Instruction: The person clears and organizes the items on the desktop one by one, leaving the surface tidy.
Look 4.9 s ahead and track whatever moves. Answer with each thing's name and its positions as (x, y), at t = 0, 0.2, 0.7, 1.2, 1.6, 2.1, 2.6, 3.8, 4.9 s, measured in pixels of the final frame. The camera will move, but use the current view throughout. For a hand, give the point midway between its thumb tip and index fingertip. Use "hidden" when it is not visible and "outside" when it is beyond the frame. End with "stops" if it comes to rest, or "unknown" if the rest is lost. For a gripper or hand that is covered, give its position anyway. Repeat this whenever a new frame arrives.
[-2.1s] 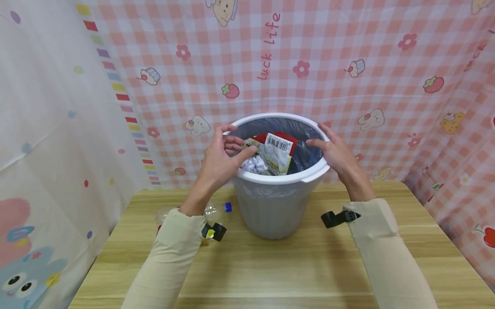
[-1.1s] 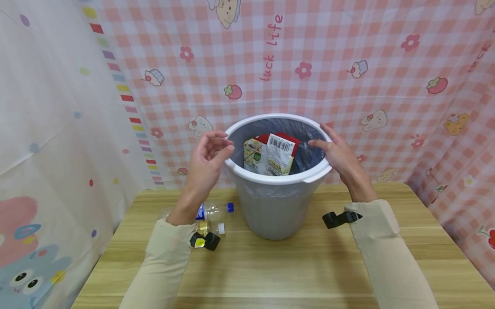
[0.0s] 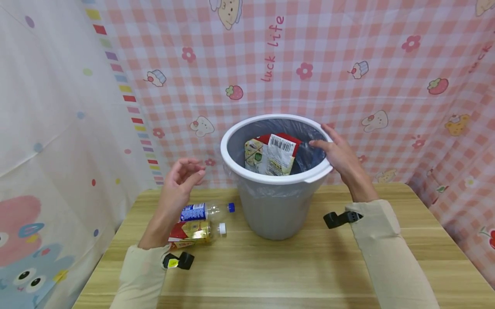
left hand: (203, 166) (198, 170) (189, 183) (183, 194) (178, 202) (173, 212) (175, 218) (179, 223) (177, 226)

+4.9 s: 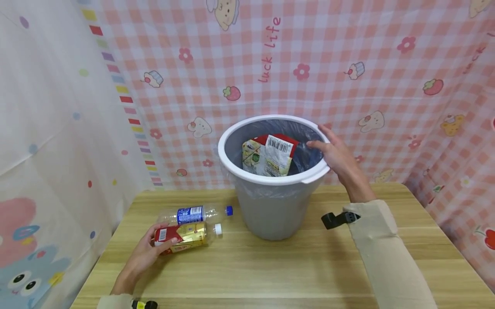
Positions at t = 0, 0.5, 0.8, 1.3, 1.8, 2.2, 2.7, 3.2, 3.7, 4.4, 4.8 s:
plastic bottle with red and gold label and white cap: (186, 236) (185, 230) (186, 224) (184, 216) (184, 209) (186, 206) (189, 191) (195, 166) (213, 145) (249, 142) (262, 147)
left hand: (175, 227) (175, 220) (173, 215) (170, 206) (169, 199) (171, 193) (171, 177) (174, 153) (192, 131) (229, 128) (245, 133)

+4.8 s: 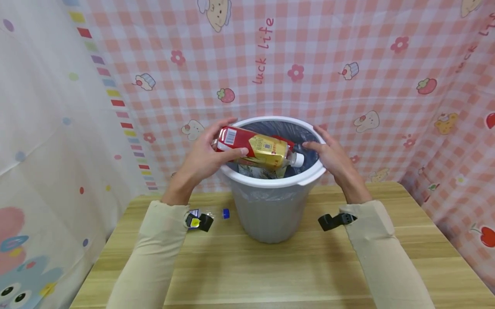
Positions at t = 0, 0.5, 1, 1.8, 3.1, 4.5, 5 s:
plastic bottle with red and gold label and white cap: (258, 149) (268, 157) (270, 161) (263, 169) (256, 173) stops
left hand: (240, 135) (254, 143) (257, 148) (257, 148) (234, 141) (183, 176) (166, 191)

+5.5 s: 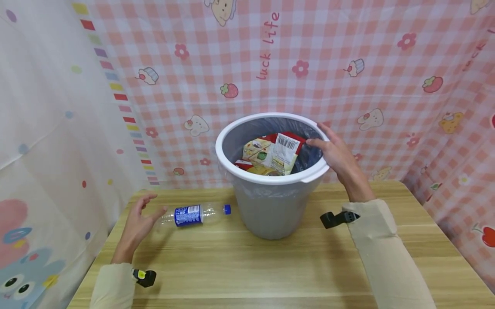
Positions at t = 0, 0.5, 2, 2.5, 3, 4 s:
clear plastic bottle with blue label and blue cap: (193, 215) (193, 215) (195, 209) (197, 210) (195, 210) (177, 201)
left hand: (165, 198) (170, 204) (175, 210) (175, 210) (173, 210) (159, 203)

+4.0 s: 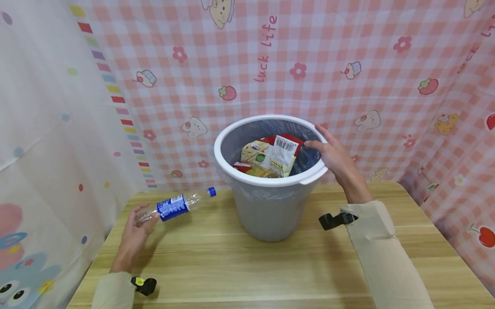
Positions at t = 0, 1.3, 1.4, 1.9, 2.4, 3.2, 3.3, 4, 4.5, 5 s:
clear plastic bottle with blue label and blue cap: (176, 205) (167, 177) (167, 174) (164, 159) (177, 143) (210, 138) (214, 138) (241, 147) (252, 153) (263, 155)
left hand: (157, 205) (144, 182) (143, 179) (139, 165) (148, 149) (179, 137) (182, 136) (209, 135) (223, 137) (239, 139)

